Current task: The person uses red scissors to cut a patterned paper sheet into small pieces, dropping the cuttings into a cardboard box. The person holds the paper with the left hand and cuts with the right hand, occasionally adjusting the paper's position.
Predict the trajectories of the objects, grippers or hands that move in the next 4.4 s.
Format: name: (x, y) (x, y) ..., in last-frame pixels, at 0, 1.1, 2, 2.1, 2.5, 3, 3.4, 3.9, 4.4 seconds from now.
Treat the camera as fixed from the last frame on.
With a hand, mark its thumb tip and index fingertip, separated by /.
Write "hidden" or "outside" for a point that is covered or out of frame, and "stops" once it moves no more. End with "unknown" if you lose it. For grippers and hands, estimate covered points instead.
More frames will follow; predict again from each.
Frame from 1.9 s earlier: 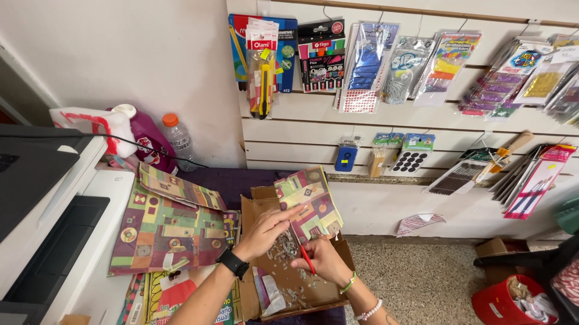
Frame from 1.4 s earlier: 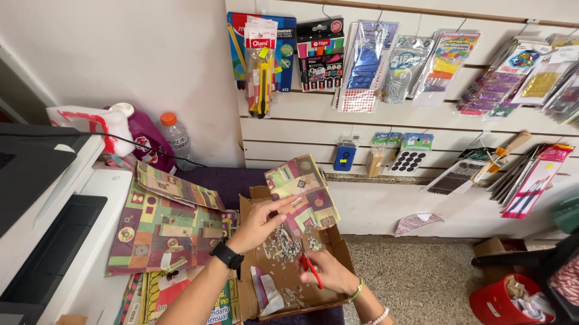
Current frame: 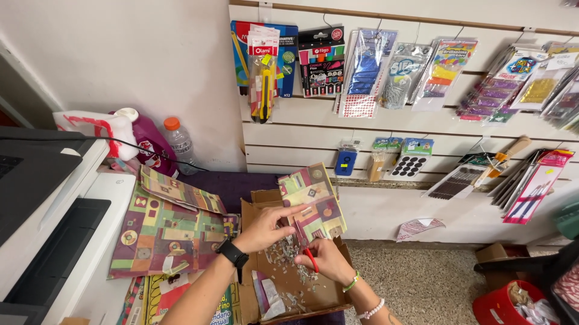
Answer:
small patterned paper sheet: (313, 202) (306, 190) (314, 196) (316, 197) (309, 190) (309, 198) (309, 199) (313, 202) (313, 202)
left hand: (297, 229)/(310, 206) (289, 209)/(301, 189) (295, 218)/(308, 186) (297, 221)/(309, 189) (295, 207)/(299, 180) (295, 213)/(301, 185) (293, 215)/(301, 186) (297, 219)/(306, 189) (298, 220)/(310, 191)
right hand: (294, 262)/(313, 267) (295, 261)/(313, 263) (300, 257)/(312, 261) (300, 257)/(314, 262) (305, 272)/(307, 273) (300, 269)/(305, 268) (298, 263)/(313, 266) (297, 259)/(312, 264) (297, 257)/(314, 260)

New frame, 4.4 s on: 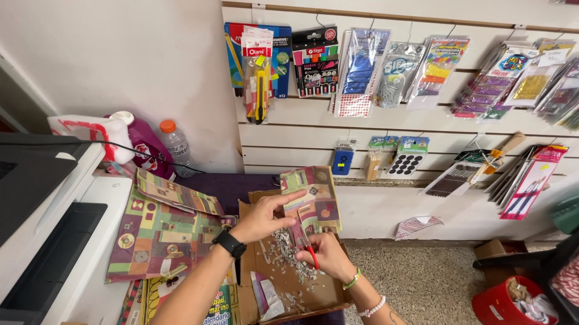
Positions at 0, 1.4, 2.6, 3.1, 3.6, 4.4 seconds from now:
left hand: (295, 220)/(306, 191) (288, 211)/(296, 186) (296, 222)/(308, 195) (294, 210)/(297, 184) (293, 209)/(295, 184) (297, 214)/(303, 187)
right hand: (295, 257)/(313, 260) (295, 265)/(315, 267) (294, 255)/(308, 260) (301, 272)/(305, 275) (302, 271)/(302, 264) (302, 259)/(309, 265)

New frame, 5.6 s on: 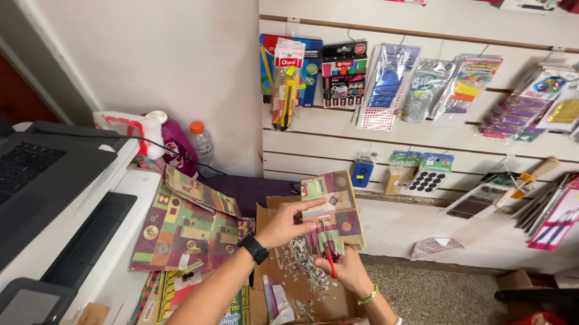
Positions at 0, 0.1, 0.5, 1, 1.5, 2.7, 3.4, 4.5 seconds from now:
red-handled scissors: (327, 250) (328, 248) (324, 264) (322, 253) (326, 250) (328, 250) (323, 257) (322, 254)
small patterned paper sheet: (332, 212) (332, 212) (319, 195) (324, 199) (325, 202) (334, 212) (322, 201) (318, 199)
left hand: (316, 225)/(326, 200) (317, 224)/(326, 200) (311, 208)/(310, 186) (312, 211)/(316, 188) (315, 214)/(319, 189) (324, 223)/(326, 197) (313, 211)/(315, 189) (310, 206)/(308, 188)
right hand: (313, 262)/(317, 249) (312, 259)/(329, 267) (313, 280)/(318, 280) (310, 267)/(321, 271) (313, 265)/(327, 271) (315, 263)/(321, 231) (313, 272)/(315, 269) (312, 272)/(316, 268)

